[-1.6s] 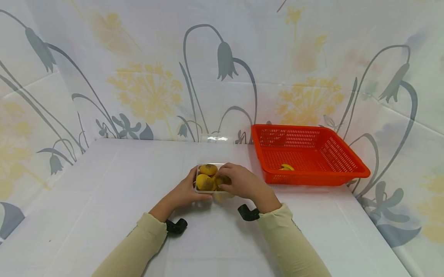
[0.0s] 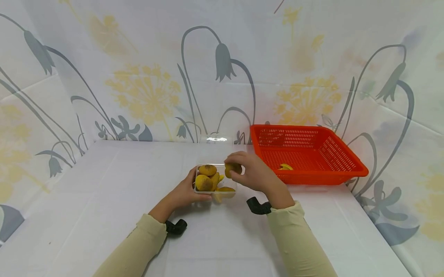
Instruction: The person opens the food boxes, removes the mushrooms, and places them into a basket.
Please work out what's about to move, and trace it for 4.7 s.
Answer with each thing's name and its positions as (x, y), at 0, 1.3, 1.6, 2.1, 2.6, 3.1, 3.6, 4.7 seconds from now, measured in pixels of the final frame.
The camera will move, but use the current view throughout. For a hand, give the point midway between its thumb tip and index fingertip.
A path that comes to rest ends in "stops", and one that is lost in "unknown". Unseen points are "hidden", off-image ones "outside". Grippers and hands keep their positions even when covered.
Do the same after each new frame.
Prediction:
yellow mushroom: (232, 170) (263, 154) (269, 151) (279, 151) (285, 152) (288, 155) (292, 157) (303, 161)
right hand: (229, 169) (265, 148) (273, 146) (282, 144) (289, 145) (292, 147) (296, 148) (305, 150)

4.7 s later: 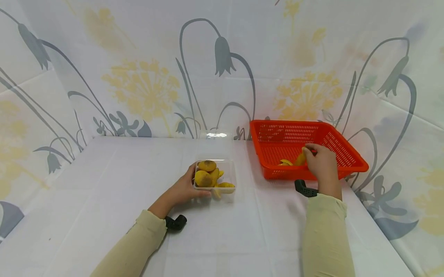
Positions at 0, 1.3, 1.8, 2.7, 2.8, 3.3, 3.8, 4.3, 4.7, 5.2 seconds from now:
yellow mushroom: (303, 157) hidden (314, 164) stops
right hand: (305, 146) (290, 146) (278, 146) (251, 152) (247, 152) (232, 160) (216, 168) (203, 176) (199, 181) (199, 179)

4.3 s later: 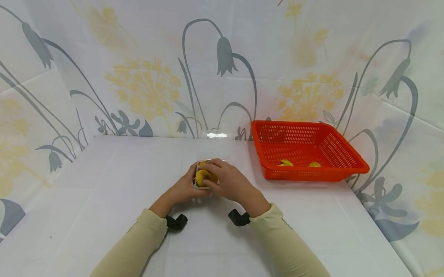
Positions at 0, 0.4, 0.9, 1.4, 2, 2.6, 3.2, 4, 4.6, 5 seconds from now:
yellow mushroom: (203, 178) (201, 178) (202, 177) (204, 176) (210, 172) (221, 164) (237, 154) (260, 144) (275, 142) (281, 145)
right hand: (204, 176) (200, 180) (200, 179) (204, 175) (212, 170) (226, 159) (244, 146) (270, 135) (285, 133) (292, 135)

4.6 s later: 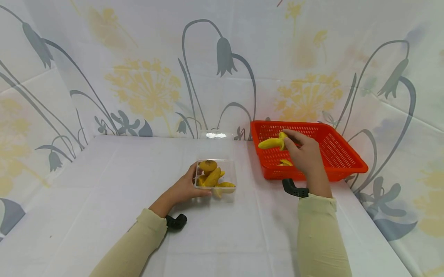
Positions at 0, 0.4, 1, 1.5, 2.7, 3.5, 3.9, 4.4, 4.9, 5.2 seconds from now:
yellow mushroom: (274, 142) (280, 145) (290, 151) (295, 156) (304, 159) (294, 158) stops
right hand: (284, 133) (292, 135) (299, 142) (302, 146) (305, 149) (301, 150) (292, 148) (276, 147) (258, 149) (247, 151)

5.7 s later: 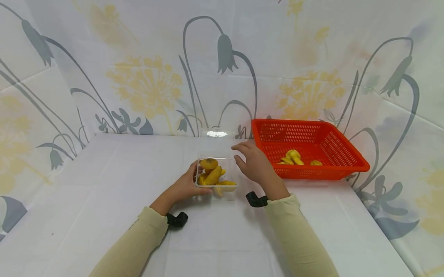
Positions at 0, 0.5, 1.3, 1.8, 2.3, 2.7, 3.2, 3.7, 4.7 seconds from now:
yellow mushroom: (210, 164) (210, 164) (210, 166) (208, 166) (208, 167) (209, 166) (211, 162) (217, 157) (242, 143)
right hand: (234, 153) (222, 159) (211, 166) (208, 168) (209, 168) (210, 167) (213, 162) (219, 156) (247, 139)

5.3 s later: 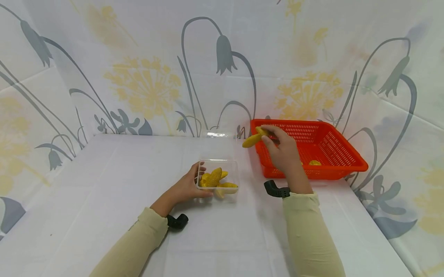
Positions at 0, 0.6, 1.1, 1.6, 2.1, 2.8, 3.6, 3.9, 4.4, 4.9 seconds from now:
yellow mushroom: (255, 138) (270, 140) (276, 140) (276, 144) (276, 148) (271, 153) stops
right hand: (263, 132) (278, 130) (285, 131) (283, 136) (280, 140) (276, 147) (269, 147) (263, 147) (248, 151) (236, 158)

